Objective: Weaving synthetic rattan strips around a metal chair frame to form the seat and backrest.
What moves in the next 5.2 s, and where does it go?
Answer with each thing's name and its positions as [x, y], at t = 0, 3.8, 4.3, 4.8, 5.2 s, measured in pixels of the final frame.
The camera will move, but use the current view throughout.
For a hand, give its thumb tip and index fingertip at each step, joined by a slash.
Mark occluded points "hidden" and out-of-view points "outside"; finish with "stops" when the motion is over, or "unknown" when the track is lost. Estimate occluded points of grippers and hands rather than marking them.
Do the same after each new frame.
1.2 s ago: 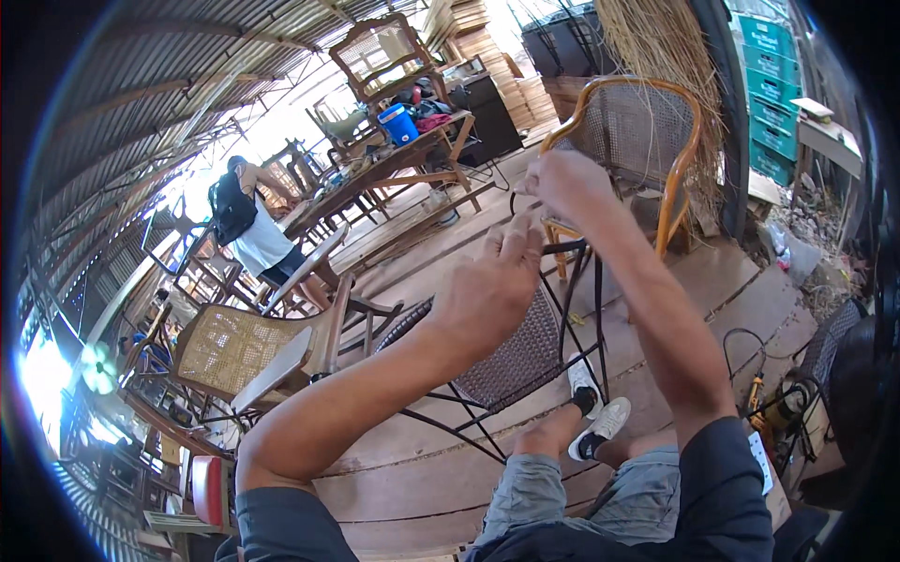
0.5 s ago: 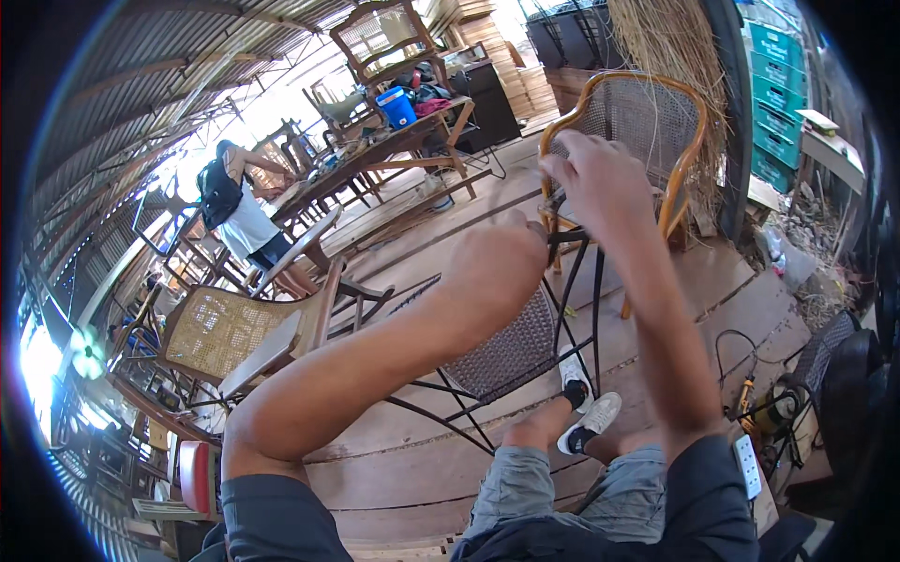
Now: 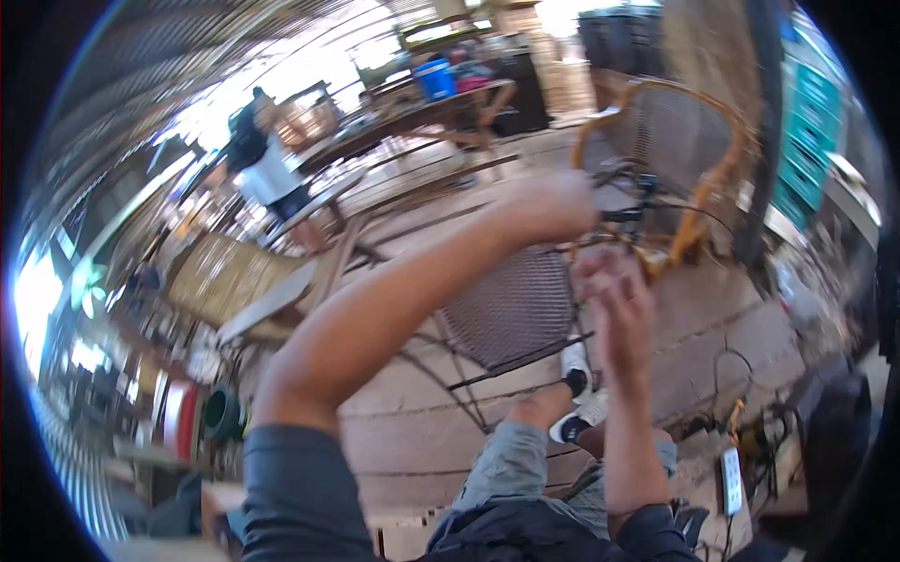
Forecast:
black metal chair with brown woven seat: [509, 302] [504, 321] [487, 310] [485, 295] [482, 290]
dark brown synthetic rattan strip: [619, 236] hidden [673, 244] [661, 354] [694, 365]
left hand: [578, 223]/[563, 220] [628, 232]/[625, 218] [627, 238]/[628, 220] [641, 231]/[639, 218] [632, 243]/[635, 225]
right hand: [594, 276]/[587, 262] [618, 247]/[615, 237] unknown

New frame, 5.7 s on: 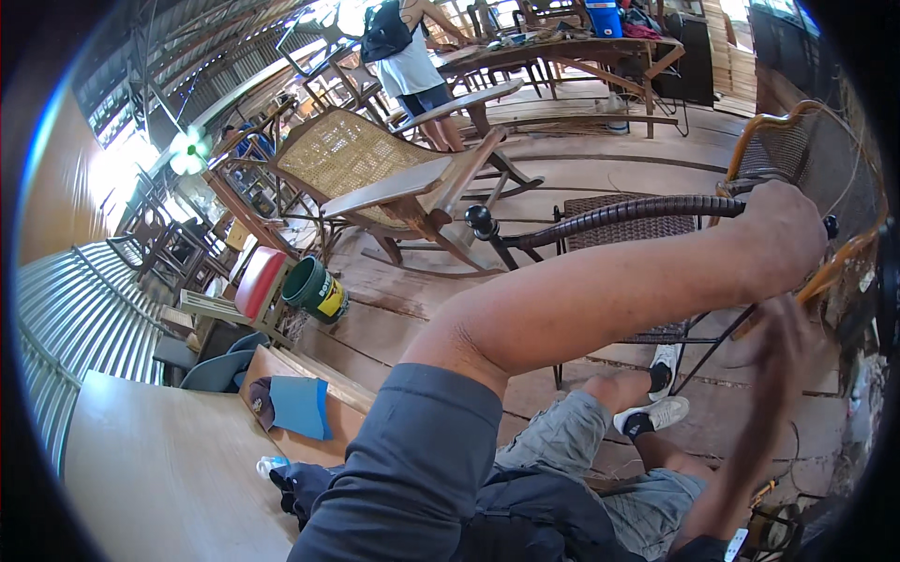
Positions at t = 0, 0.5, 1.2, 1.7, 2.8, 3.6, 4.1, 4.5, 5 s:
black metal chair with brown woven seat: [633, 260] [645, 292] [645, 246] [660, 274] [642, 249] [627, 245] [646, 251] [668, 273] [702, 291]
dark brown synthetic rattan strip: hidden hidden hidden [722, 307] hidden hidden [830, 253] [751, 260] [800, 201]
left hand: [793, 258]/[790, 248] [795, 254]/[797, 233] [794, 256]/[795, 238] [799, 227]/[781, 232] [793, 260]/[799, 242] [785, 264]/[790, 233] [805, 264]/[807, 254] [783, 227]/[762, 223] [785, 249]/[796, 228]
right hand: [803, 303]/[796, 290] [800, 269]/[796, 254] [793, 269]/[786, 257] [681, 361]/[679, 357] [821, 230]/[823, 220] [804, 289]/[797, 281] [835, 206]/[836, 209] [772, 269]/[768, 259] [820, 170]/[822, 167]

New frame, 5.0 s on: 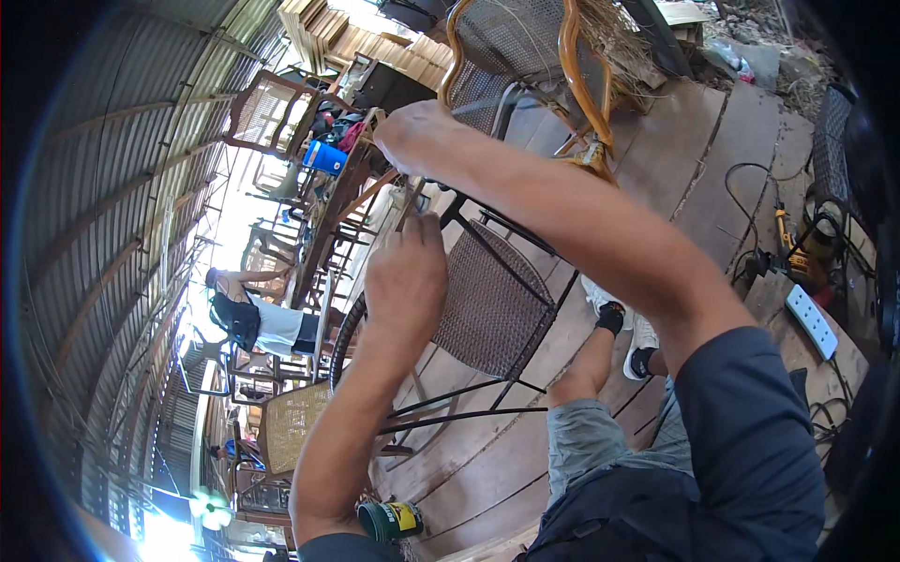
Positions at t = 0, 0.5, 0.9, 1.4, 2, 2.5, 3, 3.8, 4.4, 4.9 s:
black metal chair with brown woven seat: [485, 302] [469, 318] [471, 312] [474, 317] [456, 320] [460, 322] [497, 324] [478, 309] stops
dark brown synthetic rattan strip: [409, 201] [408, 223] [440, 216] [461, 241] [471, 267] [475, 259] [483, 297] [476, 209] [515, 298] [480, 265]
left hand: [438, 244]/[426, 221] [420, 245]/[412, 244] [430, 231]/[418, 251] [412, 285]/[384, 264] [397, 268]/[378, 281] [424, 252]/[406, 250] [437, 285]/[434, 264] [486, 249]/[473, 231] [569, 359]/[572, 342] [500, 291]/[499, 281]
right hand: [398, 152]/[401, 143] [416, 219]/[421, 205] [444, 168]/[450, 166] [479, 257]/[457, 250] [502, 257]/[478, 283] [504, 249]/[490, 278] [539, 306]/[532, 328] [425, 186]/[451, 192] [485, 237]/[500, 220] [473, 150]/[480, 141]

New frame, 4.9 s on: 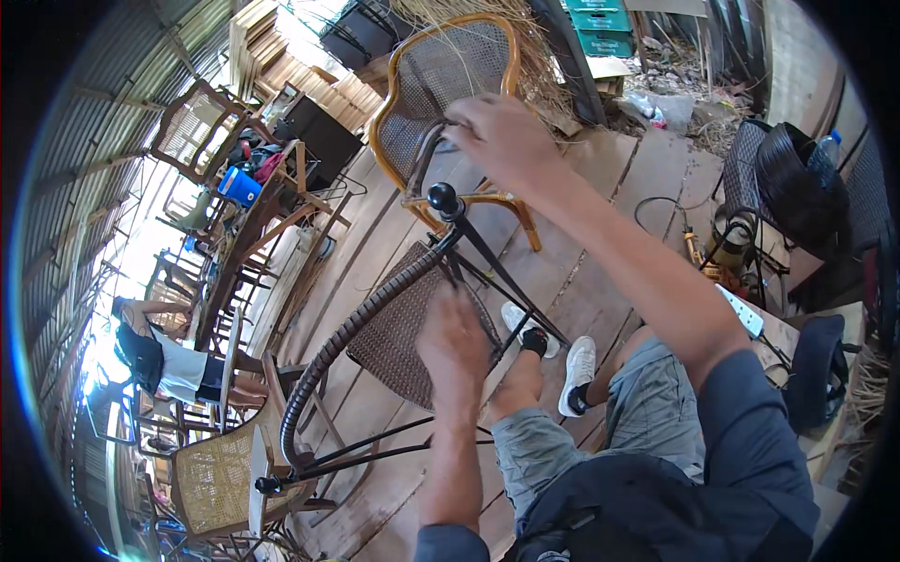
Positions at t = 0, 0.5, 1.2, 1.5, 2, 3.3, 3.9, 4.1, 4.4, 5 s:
black metal chair with brown woven seat: [408, 334] [408, 334] [408, 334] [408, 334] [421, 332] [402, 346] [421, 342] [428, 352] [438, 353] [440, 348]
dark brown synthetic rattan strip: [447, 270] [412, 220] [462, 320] [492, 305] [607, 232] [431, 262] [428, 253] [415, 263] [408, 265] [421, 194]
left hand: [468, 296]/[464, 288] [480, 340]/[480, 319] [502, 362]/[502, 365] [511, 391]/[506, 374] [407, 269]/[408, 250] [414, 264]/[410, 252] [413, 266]/[421, 269] [424, 266]/[430, 270] [413, 281]/[423, 283] [428, 276]/[432, 275]
right hand: [453, 154]/[457, 148] [404, 182]/[423, 167] [487, 279]/[477, 269] [564, 339]/[546, 322] [696, 248]/[665, 226] [451, 269]/[447, 255] [455, 226]/[441, 239] [432, 247]/[423, 264] [438, 278]/[431, 287] [509, 258]/[501, 255]

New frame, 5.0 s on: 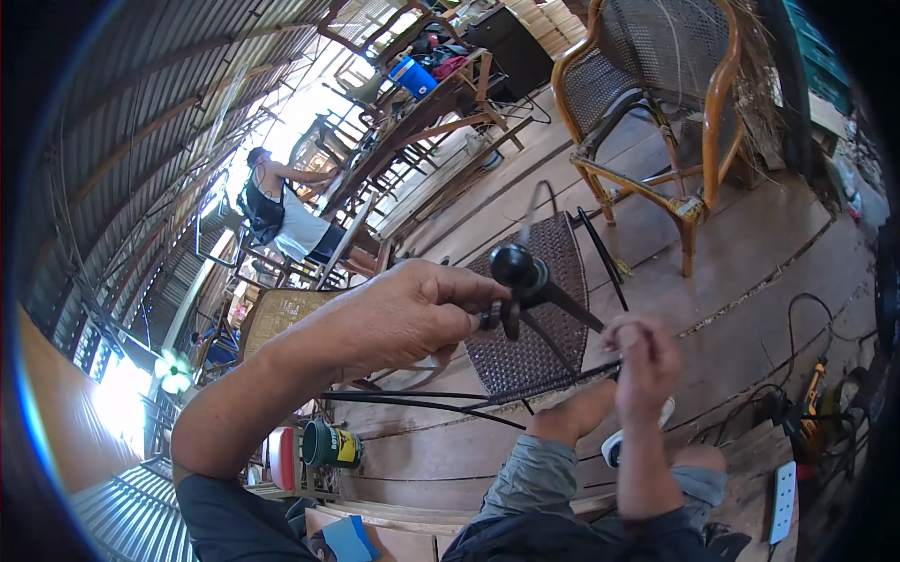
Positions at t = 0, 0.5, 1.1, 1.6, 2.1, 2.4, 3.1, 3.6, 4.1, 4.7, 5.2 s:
black metal chair with brown woven seat: [526, 334] [518, 348] [528, 327] [536, 327] [525, 333] [539, 324] [518, 354] [517, 352] [537, 354] [547, 356] [547, 354]
dark brown synthetic rattan strip: [537, 204] [510, 302] [503, 320] [518, 392] [546, 369] [494, 203] [525, 296] [517, 377] [512, 476] [558, 430] [560, 500]
left hand: [478, 329]/[500, 314] [498, 301]/[503, 311] [493, 293]/[485, 319] [499, 290]/[498, 311] [488, 292]/[496, 307] [470, 287]/[478, 271] [488, 312]/[491, 264] [491, 368]/[497, 327] [479, 479]/[480, 453] [528, 421]/[513, 357] [450, 510]/[439, 492]
right hand: [609, 325]/[604, 315] [512, 284]/[495, 281] [527, 328]/[522, 340] [555, 413]/[529, 382] [550, 420]/[546, 409] [491, 183]/[524, 165] [536, 297]/[544, 304] [608, 337]/[612, 330] [624, 359]/[626, 344] [638, 339]/[640, 327] [625, 357]/[627, 343]

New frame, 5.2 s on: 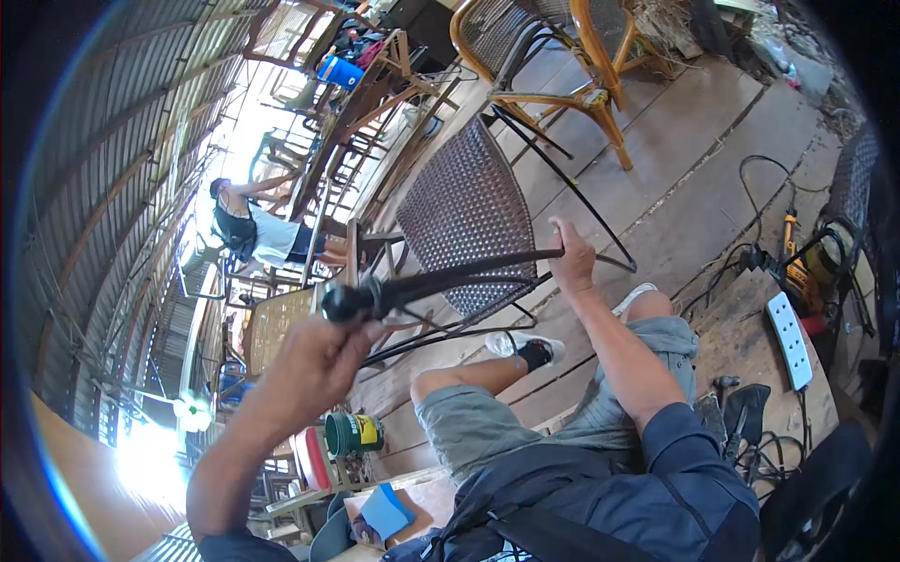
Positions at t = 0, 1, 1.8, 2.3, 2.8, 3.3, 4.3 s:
black metal chair with brown woven seat: [467, 232] [476, 291] [487, 303] [486, 306] [488, 302] [482, 305] [494, 314]
dark brown synthetic rattan strip: [504, 345] [560, 448] [555, 413] [576, 430] [575, 431] [530, 397] [594, 425]
left hand: [376, 336]/[370, 331] [548, 454]/[564, 457] [563, 445]/[575, 450] [570, 436]/[585, 423] [574, 435]/[578, 450] [557, 436]/[571, 444] [557, 439]/[580, 438]
right hand: [556, 231]/[553, 217] [575, 384]/[577, 379] [580, 436]/[589, 433] [586, 428]/[599, 424] [580, 441]/[594, 439] [527, 416]/[520, 420] [608, 416]/[617, 422]

